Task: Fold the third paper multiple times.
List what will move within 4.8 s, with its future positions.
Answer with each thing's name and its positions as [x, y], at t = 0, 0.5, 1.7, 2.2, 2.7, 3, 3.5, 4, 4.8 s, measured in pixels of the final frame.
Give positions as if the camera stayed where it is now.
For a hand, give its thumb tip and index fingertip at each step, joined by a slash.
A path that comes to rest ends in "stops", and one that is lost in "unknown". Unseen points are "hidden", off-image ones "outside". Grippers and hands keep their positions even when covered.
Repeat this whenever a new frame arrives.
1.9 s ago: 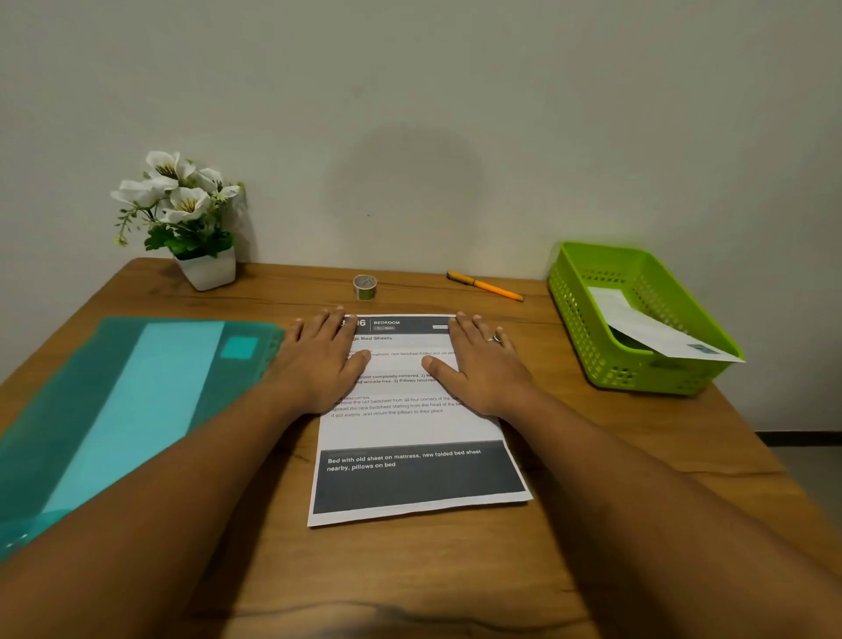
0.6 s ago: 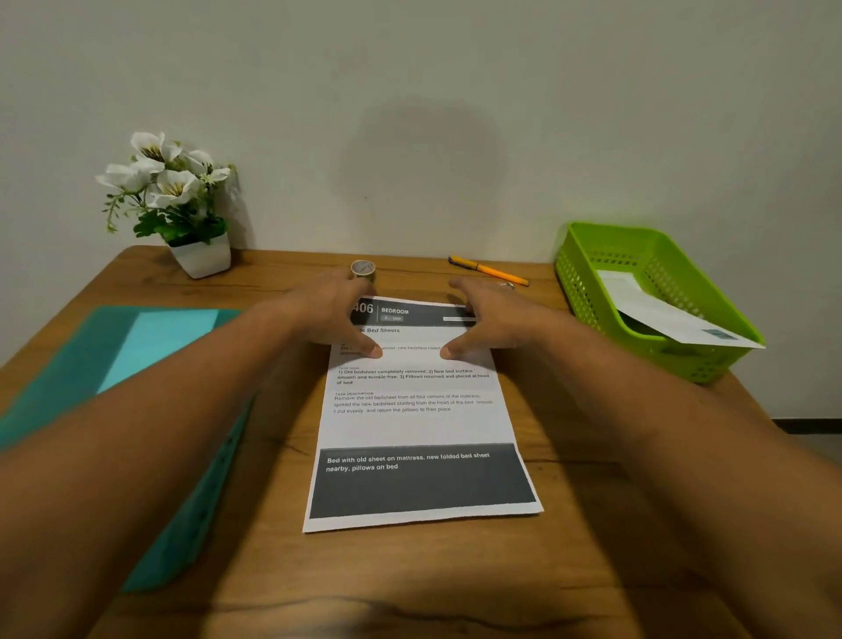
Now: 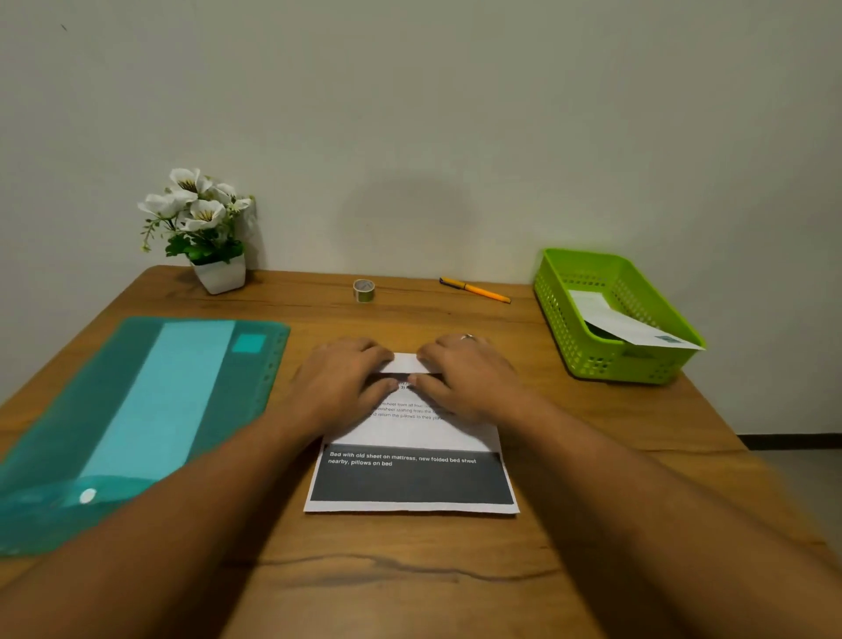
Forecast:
printed white paper sheet: [410, 428] [400, 430] [416, 428] [417, 430] [415, 421] [409, 403] [402, 401] [412, 399] [412, 399]
left hand: [400, 377]/[393, 355] [392, 378]/[390, 348] [393, 385]/[391, 341] [399, 381]/[396, 349] [380, 378]/[387, 367] [369, 387]/[387, 355] [395, 385]/[397, 354] [375, 376]/[367, 340] [387, 390]/[366, 345]
right hand: [410, 372]/[422, 361] [401, 382]/[411, 355] [435, 389]/[456, 346] [416, 380]/[416, 345] [462, 380]/[459, 367] [452, 392]/[440, 363] [415, 386]/[416, 367] [448, 381]/[470, 347] [450, 388]/[468, 348]

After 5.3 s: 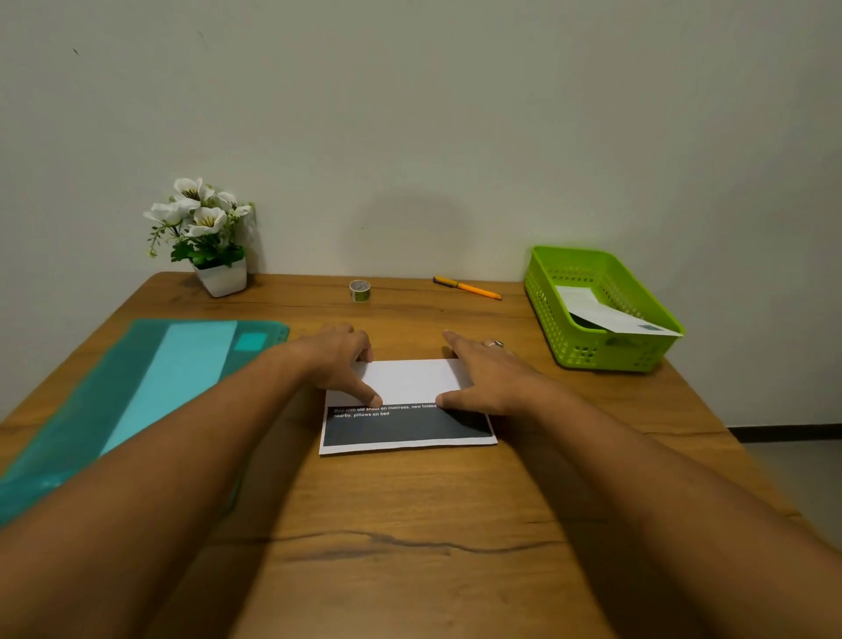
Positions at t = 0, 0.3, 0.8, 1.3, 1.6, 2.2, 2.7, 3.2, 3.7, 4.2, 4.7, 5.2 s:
printed white paper sheet: [409, 403] [409, 407] [404, 385] [406, 375] [403, 374] [402, 371] [400, 371] [393, 372] [402, 378] [405, 388] [387, 363] [370, 317]
left hand: [379, 403]/[369, 362] [378, 407]/[372, 358] [384, 372]/[382, 335] [383, 380]/[391, 356] [388, 375]/[386, 354] [379, 369]/[352, 334] [371, 365]/[357, 331] [369, 365]/[357, 331] [384, 387]/[355, 356] [362, 370]/[353, 350] [371, 284]/[376, 290] [285, 255]/[304, 262]
right hand: [436, 400]/[446, 328] [434, 403]/[437, 334] [439, 356]/[418, 298] [434, 371]/[426, 361] [417, 384]/[429, 372] [435, 372]/[452, 339] [434, 372]/[454, 339] [408, 376]/[425, 340] [427, 384]/[452, 346] [429, 397]/[454, 359] [383, 296]/[379, 317] [454, 305]/[451, 321]

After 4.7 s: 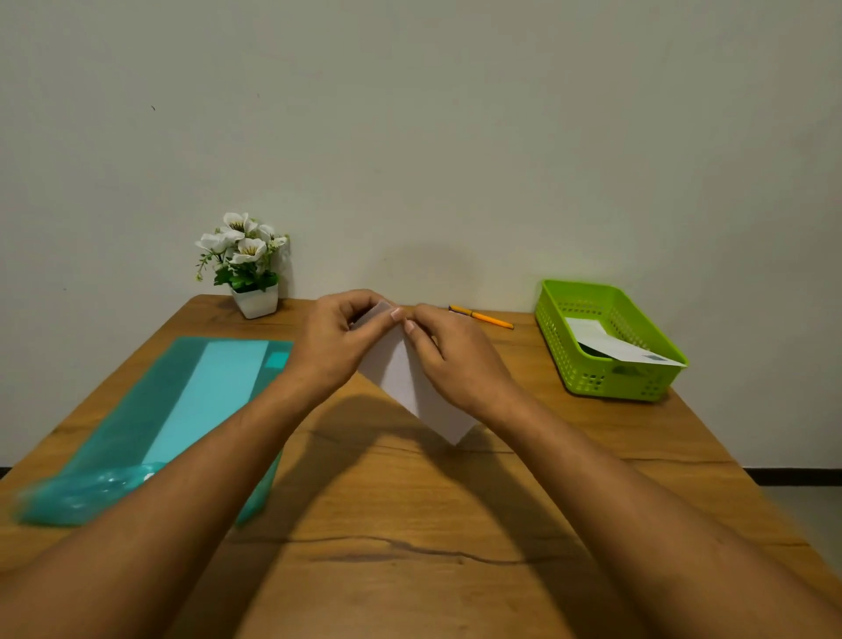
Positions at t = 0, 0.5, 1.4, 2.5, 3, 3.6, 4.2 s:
printed white paper sheet: [410, 379] [395, 338] [429, 330] [408, 339] [400, 345] [426, 383] [432, 388]
left hand: [399, 309]/[403, 314] [325, 282]/[341, 288] [390, 300]/[385, 300] [385, 272]/[380, 285] [348, 281]/[344, 294] [365, 364]/[360, 340] [396, 392]/[391, 364]
right hand: [409, 320]/[405, 338] [471, 330]/[467, 345] [455, 288]/[445, 293] [429, 309]/[423, 323] [477, 349]/[472, 363] [491, 358]/[485, 359] [401, 393]/[399, 369]

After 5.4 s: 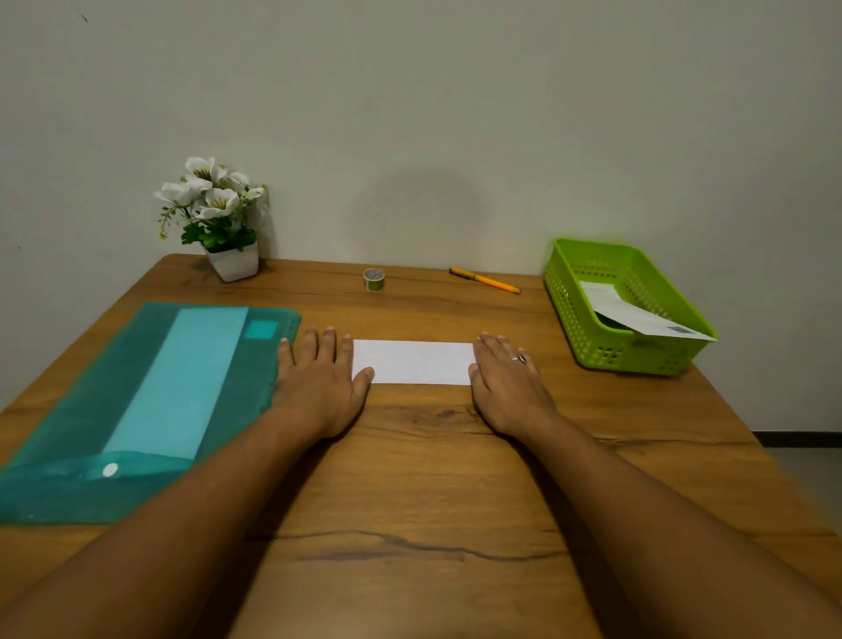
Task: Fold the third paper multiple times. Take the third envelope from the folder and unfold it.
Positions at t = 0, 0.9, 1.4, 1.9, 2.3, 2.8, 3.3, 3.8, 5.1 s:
printed white paper sheet: [417, 362] [399, 372] stops
long white envelope: [180, 375] [180, 375] [180, 375] [180, 375] [175, 378] [161, 415] [48, 407] [199, 240] [344, 312]
teal plastic snap folder: [158, 399] [170, 404] [157, 412] [153, 403] [145, 412] [158, 405] [185, 483] [158, 401] [158, 401]
left hand: [371, 365]/[347, 329] [123, 418]/[90, 458] [97, 497]/[116, 459] [84, 445]/[79, 454] [114, 481]/[101, 453] [111, 471]/[108, 449] [120, 471]/[106, 444] [132, 358]/[135, 316] [402, 352]/[390, 314]
right hand: [475, 362]/[479, 337] [184, 437]/[195, 438] [138, 507]/[173, 448] [154, 472]/[159, 455] [149, 456]/[154, 449] [138, 490]/[144, 475] outside/[18, 399] [227, 203]/[198, 211] [414, 332]/[420, 322]

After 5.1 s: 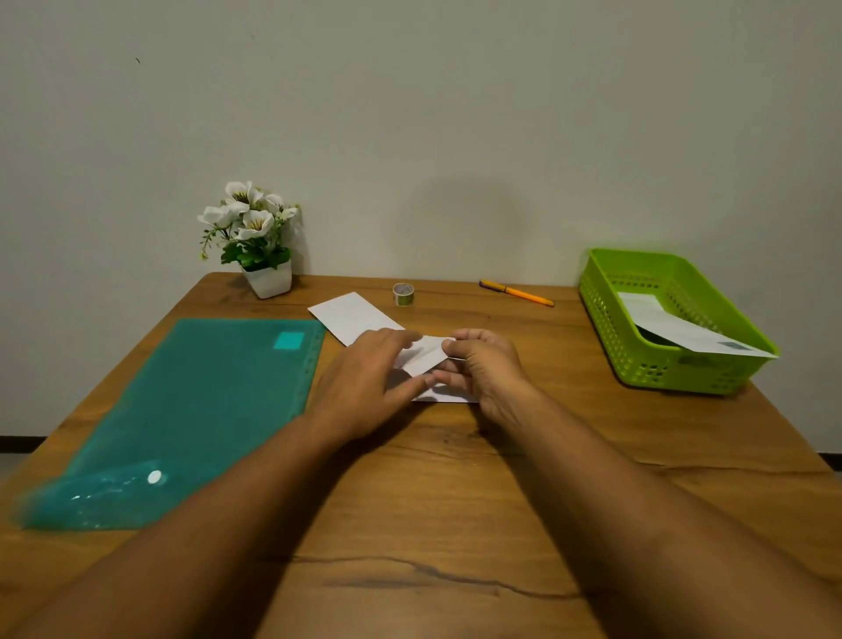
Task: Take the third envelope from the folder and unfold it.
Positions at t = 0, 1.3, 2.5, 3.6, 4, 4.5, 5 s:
printed white paper sheet: [432, 394] [491, 390] [500, 414] [439, 406] [435, 405] [424, 395] [420, 394]
left hand: [432, 370]/[419, 330] [416, 362]/[411, 368] [414, 362]/[408, 374] [417, 377]/[419, 380] [412, 370]/[412, 367] [412, 372]/[414, 374] [415, 375]/[419, 375]
right hand: [444, 349]/[450, 339] [482, 408]/[509, 364] [503, 378]/[497, 383] [437, 388]/[447, 382] [454, 423]/[456, 385] [438, 399]/[453, 364] [430, 389]/[444, 356]

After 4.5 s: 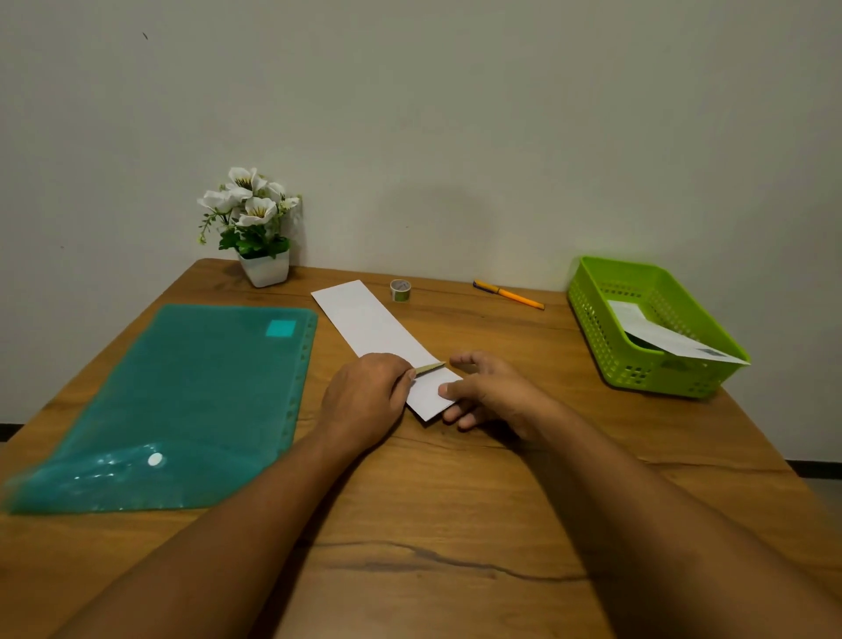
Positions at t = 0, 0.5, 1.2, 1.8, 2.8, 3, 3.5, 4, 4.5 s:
long white envelope: [376, 329] [385, 331] [387, 333] [410, 310] [466, 299] [468, 309] [490, 326] [486, 326] [475, 327]
left hand: [412, 365]/[412, 367] [415, 368]/[417, 369] [419, 371]/[424, 367] [414, 312]/[413, 279] [436, 221]/[445, 215] [438, 212]/[434, 181] [475, 215]/[482, 187] [479, 217]/[480, 213] [484, 205]/[484, 201]
right hand: [436, 392]/[450, 360] [428, 382]/[441, 351] [436, 383]/[430, 380] [469, 301]/[462, 306] [503, 246]/[502, 250] [502, 239]/[506, 229] [499, 225]/[496, 209] [499, 222]/[494, 224] [509, 212]/[510, 214]

